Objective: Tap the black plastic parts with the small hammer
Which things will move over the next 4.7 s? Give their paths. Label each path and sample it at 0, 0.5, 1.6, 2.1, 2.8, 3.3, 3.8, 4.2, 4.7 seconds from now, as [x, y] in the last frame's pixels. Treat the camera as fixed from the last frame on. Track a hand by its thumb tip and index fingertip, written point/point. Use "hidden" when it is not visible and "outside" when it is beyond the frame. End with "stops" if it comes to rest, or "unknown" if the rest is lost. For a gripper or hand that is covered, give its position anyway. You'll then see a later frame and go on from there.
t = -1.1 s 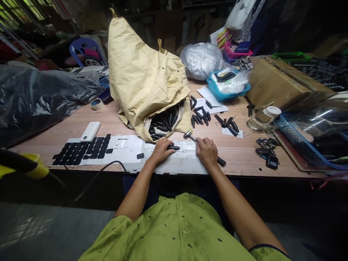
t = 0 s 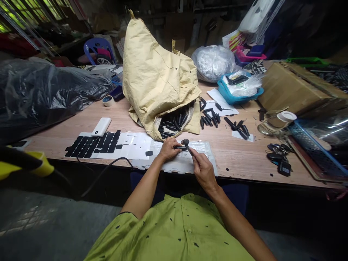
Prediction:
small hammer: [196, 159] [196, 160] [207, 150] [207, 149] [207, 150] [207, 150] [207, 150] [207, 150] [204, 152]
black plastic part: [181, 148] [179, 147] [200, 191] hidden hidden hidden hidden hidden hidden
black plastic part: hidden hidden hidden hidden hidden hidden [178, 134] [178, 147] [181, 147]
left hand: [181, 150]/[182, 147] [181, 150]/[183, 147] [196, 190]/[198, 188] unknown
right hand: [193, 157]/[187, 148] [194, 158]/[188, 149] [202, 146]/[200, 142] [202, 145]/[199, 142] [203, 146]/[200, 142] [202, 145]/[199, 142] [202, 146]/[199, 142] [202, 146]/[199, 141] [201, 150]/[197, 144]

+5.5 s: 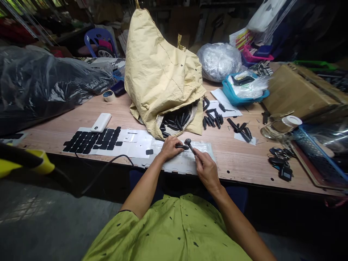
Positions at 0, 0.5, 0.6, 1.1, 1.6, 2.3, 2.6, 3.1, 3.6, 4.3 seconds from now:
small hammer: [198, 158] [212, 149] [211, 150] [211, 149] [210, 149] [209, 149] [209, 149] [210, 149] [198, 158] [203, 155]
black plastic part: [182, 146] [182, 147] [182, 147] [194, 193] hidden hidden hidden hidden hidden hidden
black plastic part: hidden hidden hidden hidden hidden hidden [173, 131] [183, 146] stops
left hand: [183, 149]/[182, 146] [182, 150]/[182, 147] [182, 149]/[182, 147] [193, 194]/[194, 190] [187, 191]/[188, 187] [165, 134]/[165, 133] [173, 134]/[173, 133] [182, 148]/[182, 146] stops
right hand: [196, 156]/[190, 149] [208, 144]/[204, 140] [207, 144]/[204, 140] [206, 145]/[203, 141] [206, 144]/[203, 140] [205, 144]/[202, 140] [205, 145]/[202, 140] [206, 144]/[203, 140] [195, 156]/[188, 149] [201, 153]/[197, 146]

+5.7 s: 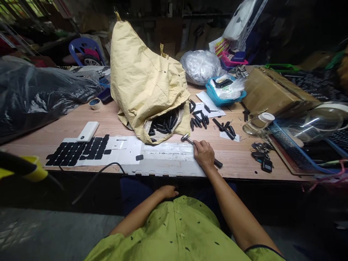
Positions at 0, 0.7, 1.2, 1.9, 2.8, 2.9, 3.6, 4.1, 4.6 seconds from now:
small hammer: [200, 149] [199, 150] [198, 149] [199, 149] [187, 159] [189, 159] [200, 149] stops
black plastic part: hidden hidden hidden [174, 149] [172, 149] [173, 149] [175, 150] [191, 198] hidden
left hand: [181, 198]/[181, 195] [168, 131]/[167, 133] [166, 132]/[164, 131] [174, 152]/[174, 148] [175, 152]/[175, 149] [175, 152]/[175, 149] [173, 152]/[173, 150] [189, 201]/[190, 197] [180, 200]/[181, 194]
right hand: [195, 146]/[192, 142] [194, 146]/[191, 142] [194, 145]/[191, 142] [195, 144]/[193, 142] [184, 157]/[177, 150] [184, 156]/[178, 150] [194, 144]/[190, 141] stops

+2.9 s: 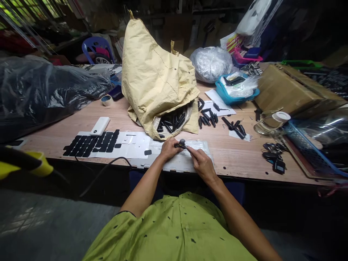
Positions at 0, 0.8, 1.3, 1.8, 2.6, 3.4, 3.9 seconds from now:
small hammer: [195, 157] [207, 147] [206, 146] [206, 145] [205, 146] [204, 144] [193, 154]
black plastic part: [179, 146] [181, 148] [196, 194] hidden hidden hidden hidden
left hand: [181, 149]/[181, 146] [180, 149]/[179, 147] [194, 198]/[195, 194] [185, 196]/[186, 191] [165, 128]/[163, 129] [178, 148]/[178, 143] [180, 149]/[179, 146]
right hand: [191, 153]/[185, 147] [201, 142]/[197, 139] [201, 142]/[197, 140] [200, 142]/[198, 140] [200, 142]/[197, 141] [201, 142]/[198, 140] [189, 152]/[183, 146]

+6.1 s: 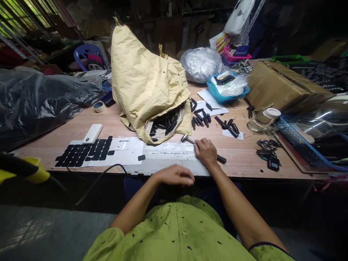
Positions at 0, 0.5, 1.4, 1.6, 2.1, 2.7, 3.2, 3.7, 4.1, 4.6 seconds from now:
small hammer: [202, 148] [201, 147] [193, 152] [190, 159] [191, 161] [200, 147] stops
black plastic part: hidden hidden [177, 150] [173, 148] [173, 148] [176, 150] [190, 192] hidden hidden hidden
left hand: [191, 183]/[192, 183] [166, 131]/[166, 130] [175, 151]/[176, 149] [175, 151]/[176, 150] [174, 151]/[176, 148] [172, 151]/[174, 148] [187, 195]/[189, 193] [180, 188]/[182, 184] [179, 159]/[180, 160] [155, 139]/[157, 139]
right hand: [196, 144]/[193, 143] [195, 144]/[193, 144] [191, 150]/[186, 144] [186, 157]/[179, 150] [188, 158]/[180, 152] [194, 143]/[191, 140] stops

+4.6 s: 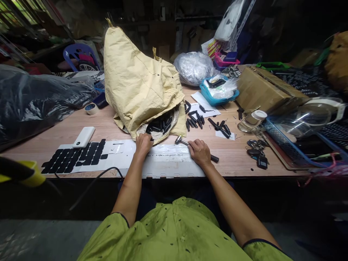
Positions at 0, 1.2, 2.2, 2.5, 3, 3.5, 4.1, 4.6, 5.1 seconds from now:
small hammer: [195, 149] [190, 154] [193, 150] [197, 148] stops
black plastic part: hidden [172, 151] [172, 150] [172, 151] [193, 201] hidden hidden hidden hidden
black plastic part: hidden hidden hidden hidden hidden hidden hidden [159, 137] [169, 150]
left hand: [150, 141]/[152, 141] [172, 153]/[172, 150] [172, 152]/[172, 150] [172, 153]/[171, 151] [189, 201]/[191, 196] unknown
right hand: [189, 145]/[187, 143] [189, 152]/[183, 146] [191, 148]/[186, 142] [191, 144]/[188, 141] stops

